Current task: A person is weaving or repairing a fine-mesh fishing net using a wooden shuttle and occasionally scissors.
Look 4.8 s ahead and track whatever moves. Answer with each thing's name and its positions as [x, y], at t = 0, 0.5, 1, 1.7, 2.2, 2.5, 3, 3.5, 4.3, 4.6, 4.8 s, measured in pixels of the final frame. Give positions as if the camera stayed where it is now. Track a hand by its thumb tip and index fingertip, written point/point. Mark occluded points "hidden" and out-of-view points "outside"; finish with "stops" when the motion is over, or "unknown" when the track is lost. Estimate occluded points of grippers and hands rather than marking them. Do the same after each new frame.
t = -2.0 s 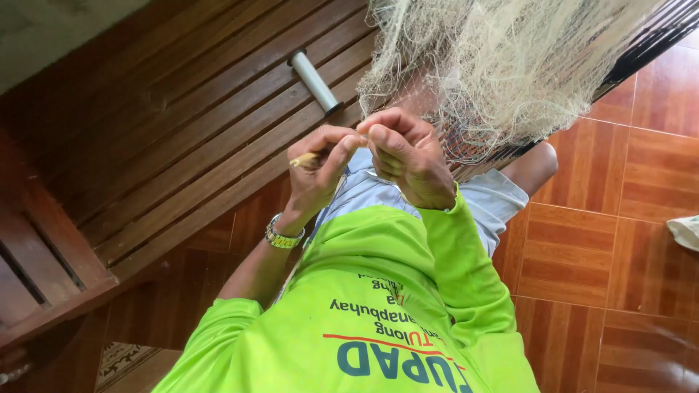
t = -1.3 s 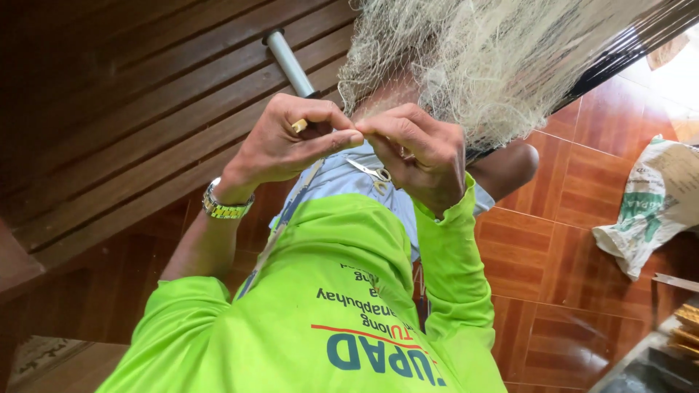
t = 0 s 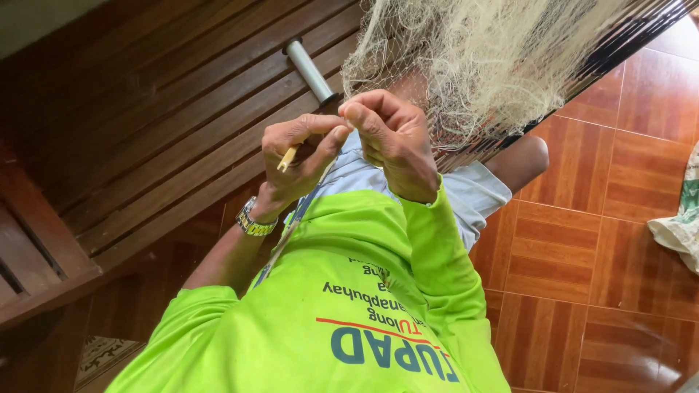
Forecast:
wooden netting shuttle: [288, 158] [289, 124] [291, 127] [280, 138] [274, 144] [261, 148] [286, 157] [339, 157] [439, 132] [433, 116] [398, 119]
left hand: [345, 127]/[352, 122] [343, 121]/[352, 126] [353, 139]/[356, 144] [343, 126]/[343, 109] [341, 135]/[353, 131] [340, 140]/[352, 136] [347, 147]/[357, 142] [368, 142]/[378, 84] [335, 157]/[353, 158] [338, 164]/[344, 167] [358, 191]/[354, 199]
right hand: [351, 108]/[343, 108] [367, 136]/[348, 115] [360, 128]/[344, 119] [362, 116]/[364, 118] [374, 99]/[375, 96] [391, 93]/[389, 91] [384, 96]/[384, 92] [356, 160]/[372, 109] [432, 134]/[412, 133] [423, 115]/[412, 114] [389, 116]/[362, 109]

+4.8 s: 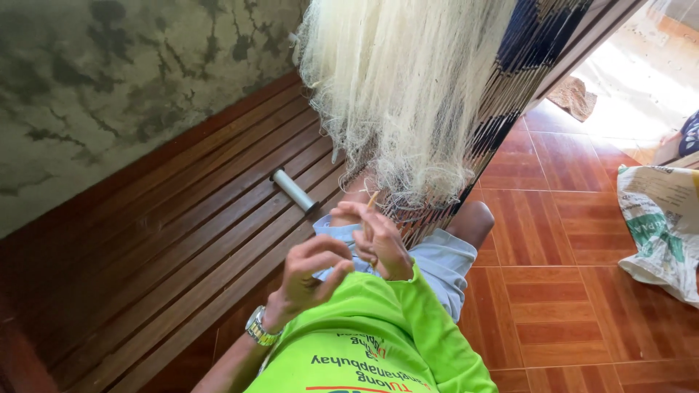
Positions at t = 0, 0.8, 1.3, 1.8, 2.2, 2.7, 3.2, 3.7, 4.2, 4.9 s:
wooden netting shuttle: [370, 205] [412, 220] [415, 234] [406, 243] [406, 242] [412, 235] [405, 231] [384, 194] [404, 195] [409, 199]
white fine-mesh fishing net: [402, 104] [402, 104] [402, 104] [402, 104] [440, 120] [408, 177] [339, 174] [350, 168] [355, 168] [372, 173]
left hand: [351, 264]/[348, 273] [311, 254]/[311, 256] [320, 226]/[331, 229] [328, 186]/[357, 190] [314, 201]/[359, 206] [313, 207]/[306, 205] [305, 206]/[312, 208] [313, 206]/[326, 205] [292, 199]/[298, 198] [320, 204]/[340, 190]
right hand: [363, 204]/[340, 203] [396, 214]/[383, 205] [398, 227]/[387, 220] [389, 233]/[375, 226] [387, 234]/[376, 227] [388, 225]/[377, 220] [379, 219]/[374, 207] [354, 197]/[349, 204] [377, 190]/[378, 199] [384, 194]/[386, 203]

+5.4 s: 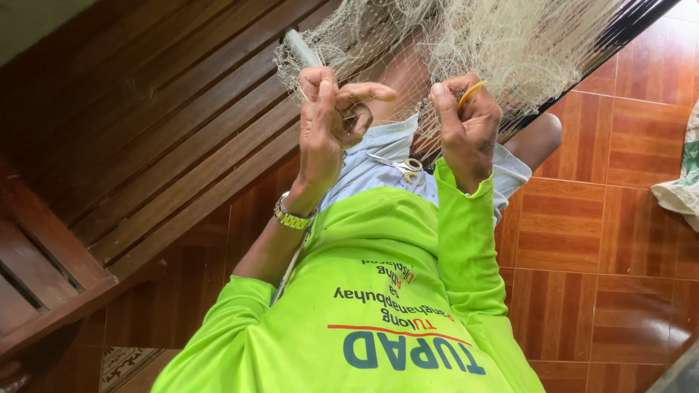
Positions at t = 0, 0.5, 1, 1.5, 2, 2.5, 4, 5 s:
wooden netting shuttle: [469, 94] [466, 97] [514, 147] [557, 98] [568, 95] [506, 166] [389, 154] [389, 154]
white fine-mesh fishing net: [464, 55] [450, 59] [428, 59] [456, 51] [464, 53] [460, 52] [485, 66] [506, 41]
left hand: [328, 82]/[332, 97] [342, 94]/[374, 99] [348, 104]/[348, 110] [362, 105]/[351, 114] [366, 99]/[405, 89] [368, 99]/[345, 111] [339, 91]/[357, 108] [331, 94]/[351, 112]
right hand: [436, 85]/[436, 100] [434, 90]/[433, 96] [468, 128]/[496, 105] [502, 70]/[504, 82] [510, 62]/[511, 78] [451, 144]/[456, 145] [403, 159]/[396, 150] [412, 178]/[408, 160]

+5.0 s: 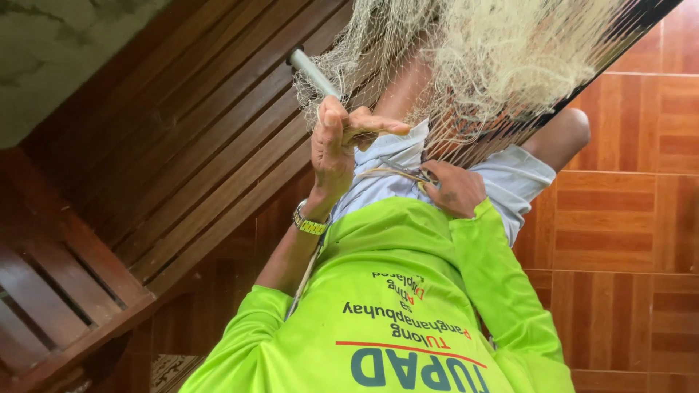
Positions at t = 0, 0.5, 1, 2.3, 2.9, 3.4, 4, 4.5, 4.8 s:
wooden netting shuttle: [382, 174] [382, 174] [382, 174] [382, 174] [382, 174] [382, 174] [382, 174] [398, 176] [430, 198]
scissors with pale yellow handles: [413, 174] [454, 186] [459, 210] [448, 155] [445, 154] [425, 169] [417, 143] [430, 164] [430, 164]
white fine-mesh fishing net: [470, 63] [459, 53] [459, 62] [470, 61] [468, 63] [455, 64] [455, 87] [460, 68] [449, 30]
left hand: [325, 116]/[346, 131] [324, 107]/[353, 124] [323, 113]/[360, 128] [344, 114]/[360, 132] [342, 111]/[358, 127] [306, 91]/[324, 101] [319, 98]/[317, 115] [319, 100]/[315, 116] [314, 96]/[312, 110]
right hand: [424, 186]/[420, 167] [450, 205]/[460, 177] [479, 250]/[452, 216] [473, 174]/[454, 175] [465, 174]/[449, 170] [433, 185]/[433, 164] [427, 162]/[428, 152] [397, 176]/[397, 174] [420, 205]/[415, 173]

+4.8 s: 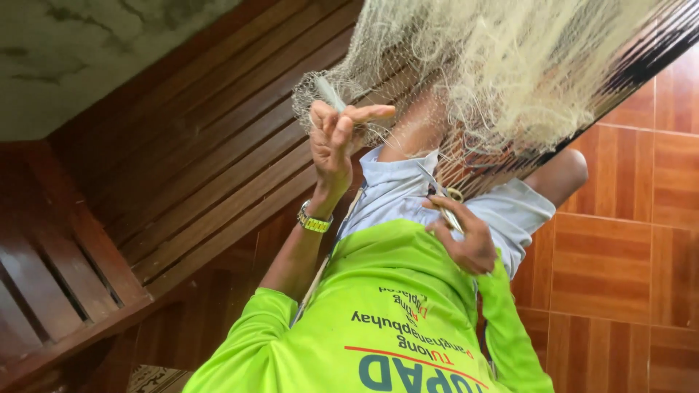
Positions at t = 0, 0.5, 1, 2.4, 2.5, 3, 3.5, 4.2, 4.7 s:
wooden netting shuttle: [448, 216] [597, 246] [460, 316] [479, 132] [478, 133] [472, 138] [471, 133] [476, 137] [477, 137]
white fine-mesh fishing net: [475, 71] [487, 85] [484, 85] [484, 92] [484, 93] [489, 90] [488, 85] [498, 65] [493, 86]
left hand: [350, 116]/[346, 128] [372, 144]/[358, 151] [349, 134]/[366, 145] [352, 120]/[360, 136] [349, 116]/[351, 122] [378, 126]/[385, 132] [360, 112]/[361, 138] [362, 126]/[372, 140] [359, 140]/[365, 165]
right hand: [430, 228]/[427, 197] [579, 276]/[613, 236] [486, 305]/[475, 306] [453, 114]/[442, 111] [452, 116]/[443, 113] [447, 120]/[438, 115] stops

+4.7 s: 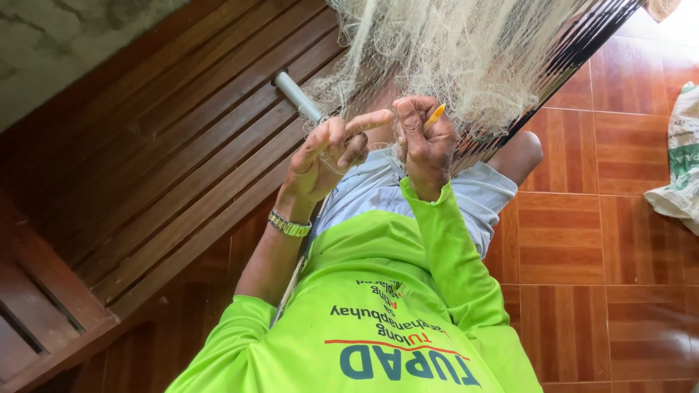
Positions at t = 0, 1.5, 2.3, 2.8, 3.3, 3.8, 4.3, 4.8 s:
wooden netting shuttle: [435, 117] [435, 113] hidden hidden [643, 171] [431, 116] [462, 119] [474, 121]
white fine-mesh fishing net: [446, 68] [440, 67] [433, 77] [432, 77] [429, 77] [442, 74] [435, 74] [436, 75]
left hand: [321, 128]/[329, 154] [311, 114]/[320, 139] [325, 125]/[310, 140] [322, 136]/[299, 132] [291, 105]/[299, 143] [311, 105]/[334, 88] [302, 94]/[308, 90] [325, 105]/[331, 111]
right hand: [405, 103]/[398, 103] [408, 104]/[403, 99] [682, 172]/[668, 192] unknown

